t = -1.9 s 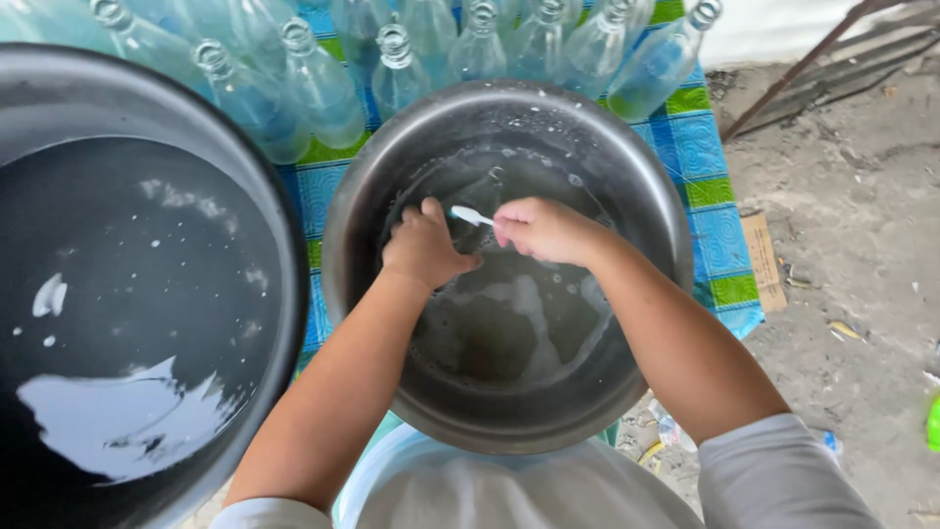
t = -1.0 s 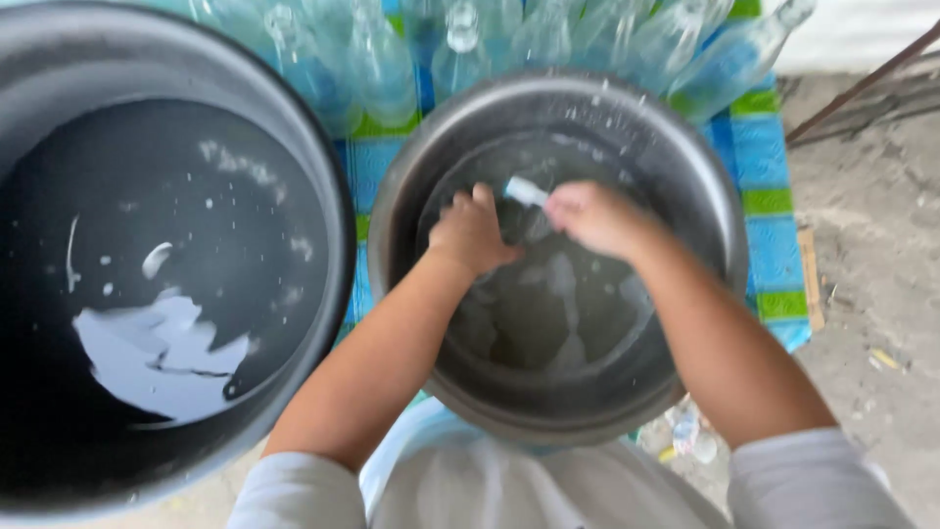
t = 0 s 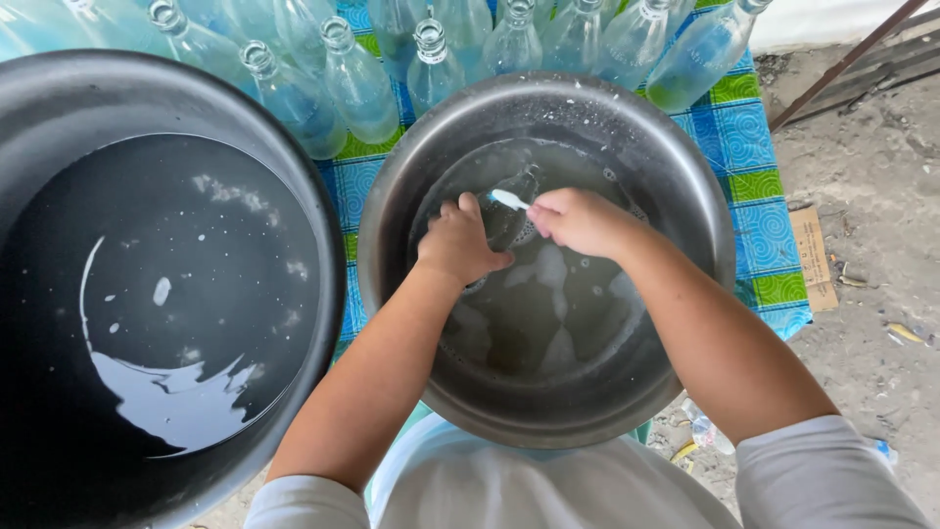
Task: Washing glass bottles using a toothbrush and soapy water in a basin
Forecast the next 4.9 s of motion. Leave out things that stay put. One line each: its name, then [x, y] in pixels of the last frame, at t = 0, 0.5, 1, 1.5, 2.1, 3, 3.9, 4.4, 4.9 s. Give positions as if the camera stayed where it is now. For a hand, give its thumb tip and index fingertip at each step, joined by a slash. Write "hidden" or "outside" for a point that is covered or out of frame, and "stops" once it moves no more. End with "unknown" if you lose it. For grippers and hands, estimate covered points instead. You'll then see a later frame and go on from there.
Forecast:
white and teal toothbrush: [524, 207] [527, 198] [536, 194] [541, 190] [526, 200] [523, 203] [538, 190] [518, 214] [547, 182]
clear glass bottle: [498, 228] [498, 225] [503, 226] [506, 226] [500, 228] [500, 226] [506, 223] [502, 230] [509, 247]
left hand: [512, 259]/[459, 206] [512, 257]/[460, 204] [510, 258]/[461, 202] [510, 259]/[462, 208] [507, 260]/[462, 212] [507, 259]/[462, 207] [518, 256]/[462, 209] [517, 257]/[465, 215] [509, 209]/[467, 231]
right hand: [538, 217]/[545, 238] [544, 210]/[545, 233] [550, 207]/[553, 229] [550, 198]/[559, 225] [536, 212]/[544, 236] [534, 210]/[544, 238] [545, 199]/[553, 224] [534, 221]/[543, 247] [556, 192]/[561, 213]

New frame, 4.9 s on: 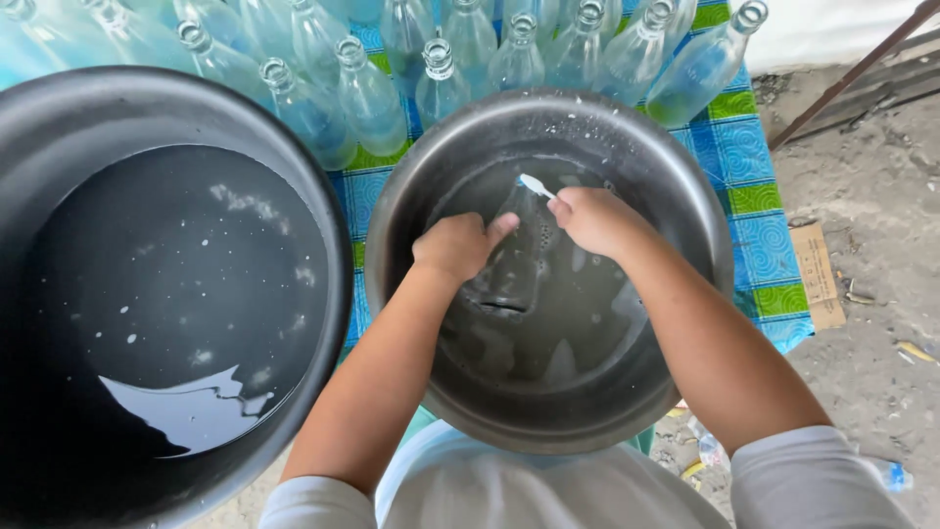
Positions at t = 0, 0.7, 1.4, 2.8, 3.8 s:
white and teal toothbrush: [548, 194] [527, 205] [537, 197] [560, 165] [560, 172]
clear glass bottle: [511, 257] [507, 263] [502, 229] [532, 191] [531, 197]
left hand: [511, 220]/[470, 242] [499, 205]/[475, 188] [477, 163]/[475, 161] [525, 188]/[513, 154] [544, 230]/[521, 176]
right hand: [557, 204]/[562, 224] [504, 239]/[530, 220] [502, 248]/[532, 207] [521, 231]/[554, 173] [528, 241]/[556, 182]

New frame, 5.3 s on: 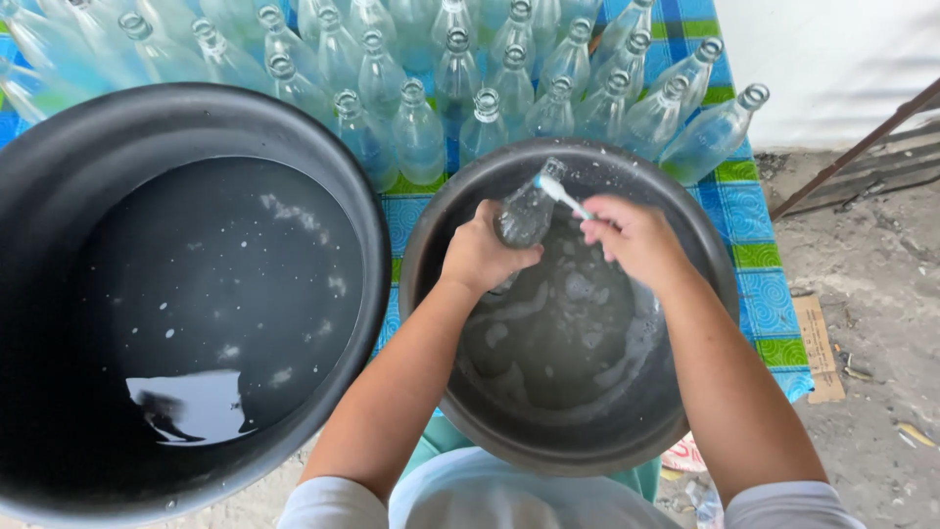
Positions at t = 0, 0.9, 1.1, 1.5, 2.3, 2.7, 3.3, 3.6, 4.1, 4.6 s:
white and teal toothbrush: [576, 207] [572, 228] [572, 230] [567, 241] [568, 246] [574, 244] [580, 238] [584, 244] [560, 250] [545, 259]
clear glass bottle: [521, 220] [520, 245] [522, 250] [518, 261] [519, 263] [520, 264] [522, 255] [523, 255] [521, 259] [517, 271]
left hand: [541, 253]/[500, 215] [535, 275]/[495, 231] [529, 283]/[492, 231] [526, 291]/[489, 236] [532, 293]/[493, 241] [531, 299]/[491, 243] [532, 288]/[489, 231] [541, 273]/[492, 241] [524, 292]/[495, 220] [533, 301]/[493, 236]
right hand: [589, 226]/[586, 210] [583, 245]/[576, 246] [585, 244]/[582, 248] [579, 256]/[581, 272] [575, 262]/[578, 274] [577, 264]/[583, 277] [590, 261]/[593, 261] [592, 259]/[602, 266] [568, 272]/[574, 280] [554, 283]/[562, 285]

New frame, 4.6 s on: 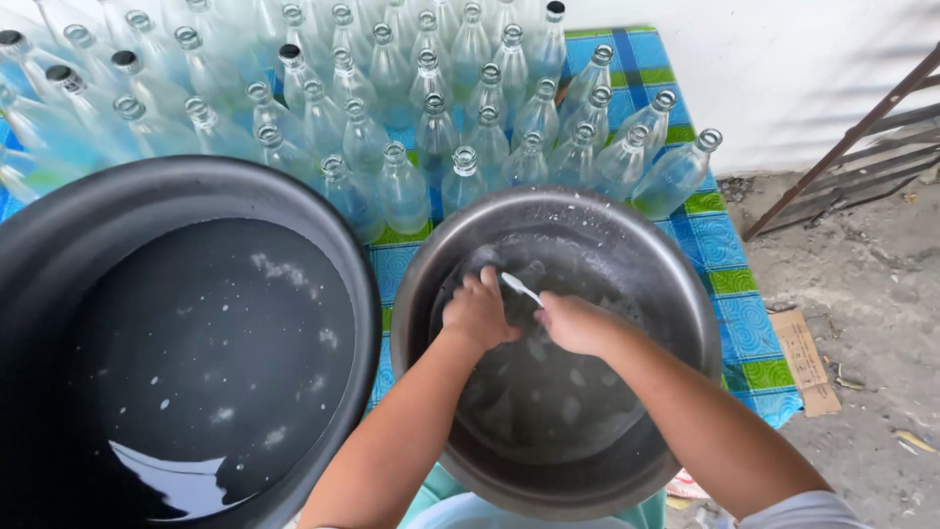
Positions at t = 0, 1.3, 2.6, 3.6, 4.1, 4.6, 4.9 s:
white and teal toothbrush: [533, 295] [551, 287] stops
right hand: [543, 318]/[551, 321] [571, 317]/[569, 312] [557, 311]/[556, 313] [556, 308]/[559, 311] [561, 295]/[569, 302] [557, 313]/[560, 313] [557, 303]/[561, 308]

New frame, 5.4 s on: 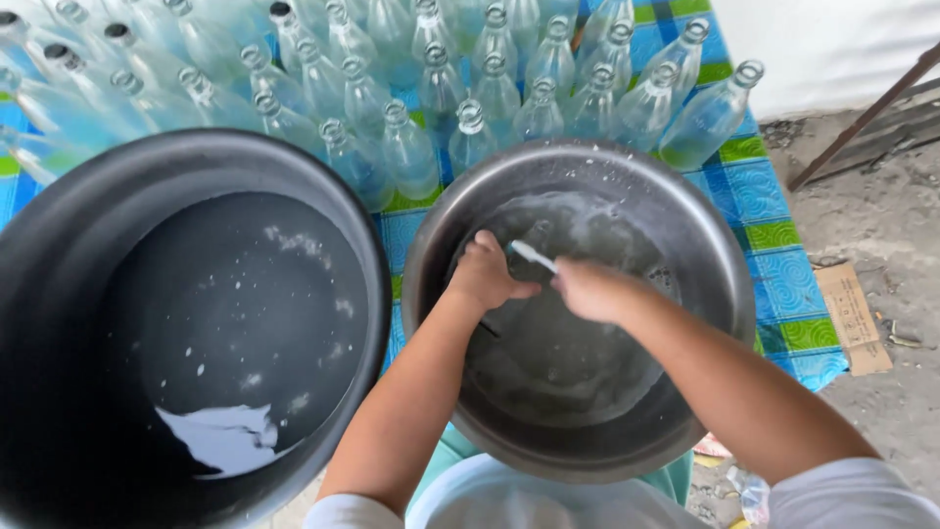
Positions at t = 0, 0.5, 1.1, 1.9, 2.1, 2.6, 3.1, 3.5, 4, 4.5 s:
white and teal toothbrush: [548, 263] [553, 249] [560, 239] [556, 247] [547, 260] [571, 247] [555, 257] [566, 251] [556, 256] [542, 262]
left hand: [538, 291]/[485, 252] [539, 292]/[485, 243] [548, 274]/[492, 253] [546, 282]/[492, 256] [547, 301]/[494, 242] [539, 293]/[489, 250] [532, 299]/[482, 249] [534, 295]/[481, 251] [534, 290]/[485, 245] [536, 296]/[481, 231]
right hand: [563, 284]/[568, 286] [570, 270]/[578, 270] [574, 262]/[585, 255] [569, 272]/[579, 271] [561, 282]/[570, 279] [587, 270]/[594, 260] [570, 282]/[576, 280] [582, 270]/[591, 273] [569, 277]/[577, 278] [556, 283]/[563, 288]

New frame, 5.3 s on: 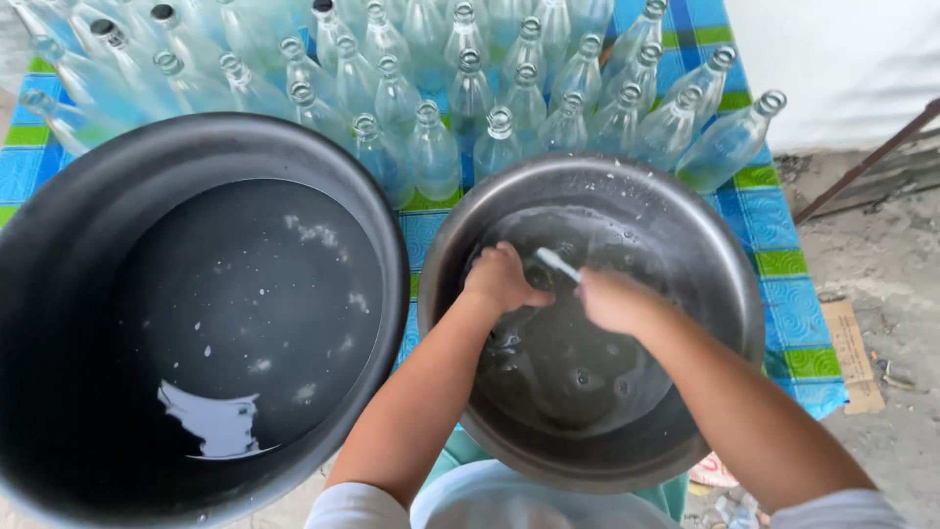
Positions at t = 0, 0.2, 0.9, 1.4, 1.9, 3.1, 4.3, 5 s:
white and teal toothbrush: [570, 272] [576, 256] [574, 268] [586, 257] [563, 272] [567, 268] [557, 282] [563, 278]
right hand: [583, 295]/[592, 295] [588, 277]/[599, 279] [582, 296]/[595, 296] [596, 285]/[608, 282] [571, 298]/[582, 298] [580, 292]/[589, 298] [574, 303]/[579, 303] [579, 303]/[584, 298]

